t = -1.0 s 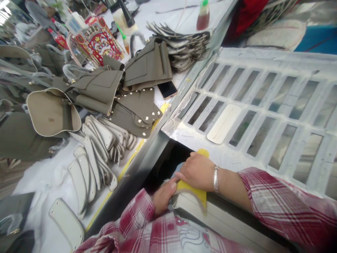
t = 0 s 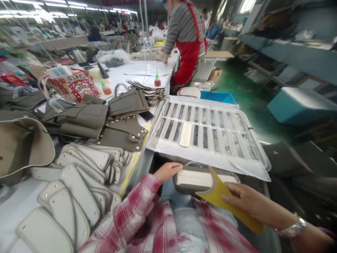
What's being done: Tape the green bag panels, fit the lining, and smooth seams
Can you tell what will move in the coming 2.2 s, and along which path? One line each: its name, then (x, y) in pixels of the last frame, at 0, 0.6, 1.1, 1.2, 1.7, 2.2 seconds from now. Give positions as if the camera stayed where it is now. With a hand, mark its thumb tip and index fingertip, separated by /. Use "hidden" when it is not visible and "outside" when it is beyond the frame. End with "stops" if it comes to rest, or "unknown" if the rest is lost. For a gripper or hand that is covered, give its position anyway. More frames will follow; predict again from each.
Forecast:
olive green handbag body: (203, 181) (215, 183) (212, 185) (211, 185) (212, 182) (217, 178)
yellow plastic scraper: (203, 182) (215, 201) (210, 217) (200, 218) (176, 203) (185, 193)

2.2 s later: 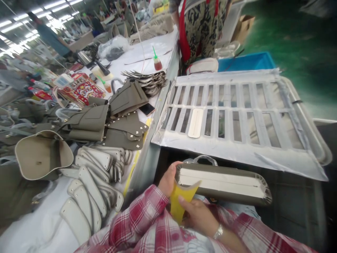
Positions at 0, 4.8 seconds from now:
olive green handbag body: (223, 184) (207, 170)
yellow plastic scraper: (182, 199) (270, 155)
left hand: (173, 164)/(184, 165) (178, 177)/(173, 186)

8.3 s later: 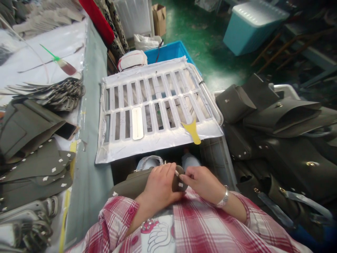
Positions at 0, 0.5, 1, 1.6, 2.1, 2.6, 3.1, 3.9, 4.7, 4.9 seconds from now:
olive green handbag body: (140, 174) (140, 172) (139, 172) (131, 178) hidden hidden hidden hidden hidden hidden
olive oval base panel with studs: (146, 187) (149, 185) (150, 186) (146, 189) (145, 189) (146, 187) (139, 190) (133, 194) (126, 198) (126, 199)
left hand: (180, 190)/(177, 165) (180, 190)/(178, 169) (178, 197)/(178, 179) (161, 202)/(162, 184) (138, 207)/(137, 189) (138, 206)/(137, 189) (99, 208)/(96, 205) (103, 203)/(100, 209) (101, 202)/(96, 205) (101, 202)/(95, 205)
right hand: (182, 175)/(190, 182) (183, 176)/(189, 183) (179, 173)/(189, 174) (177, 177)/(186, 176) (160, 202)/(149, 174) (156, 200)/(144, 175) (145, 202)/(134, 178) (118, 211)/(111, 186) (110, 211)/(104, 188) (109, 210)/(103, 188)

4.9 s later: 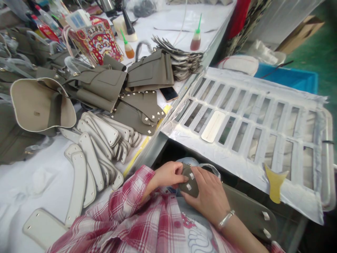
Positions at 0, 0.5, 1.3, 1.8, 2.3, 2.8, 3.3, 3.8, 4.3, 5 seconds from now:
olive oval base panel with studs: (225, 204) (227, 201) (227, 195) (228, 199) (231, 204) (230, 208) (230, 209) (231, 208) (236, 209) (237, 209)
left hand: (190, 180)/(179, 176) (188, 183)/(179, 179) (190, 177)/(180, 177) (191, 176)/(184, 176) (193, 178)/(199, 173) (191, 176)/(198, 173) (194, 180)/(200, 175) (192, 201)/(200, 187) (222, 227)/(228, 185) (222, 212)/(223, 175)
right hand: (185, 189)/(191, 168) (185, 194)/(193, 170) (191, 195)/(201, 169) (195, 197)/(203, 171) (192, 198)/(197, 174) (190, 198)/(193, 172) (208, 217)/(212, 190) (211, 219)/(213, 191) (228, 227)/(234, 191) (229, 224)/(240, 191)

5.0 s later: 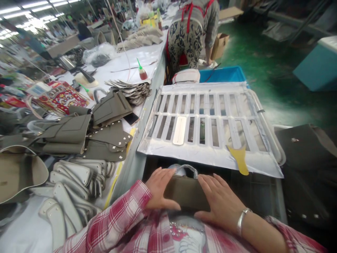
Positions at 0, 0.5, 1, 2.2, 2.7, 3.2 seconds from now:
olive green handbag body: hidden (184, 192) (185, 194) (192, 205) (194, 207) (189, 213)
left hand: (179, 202)/(177, 171) (167, 174)/(167, 182) (150, 169)/(163, 178) (154, 178)/(161, 177) (158, 193)/(160, 177) (162, 191)/(163, 174)
right hand: (192, 210)/(194, 178) (194, 182)/(203, 183) (201, 177)/(203, 182) unknown

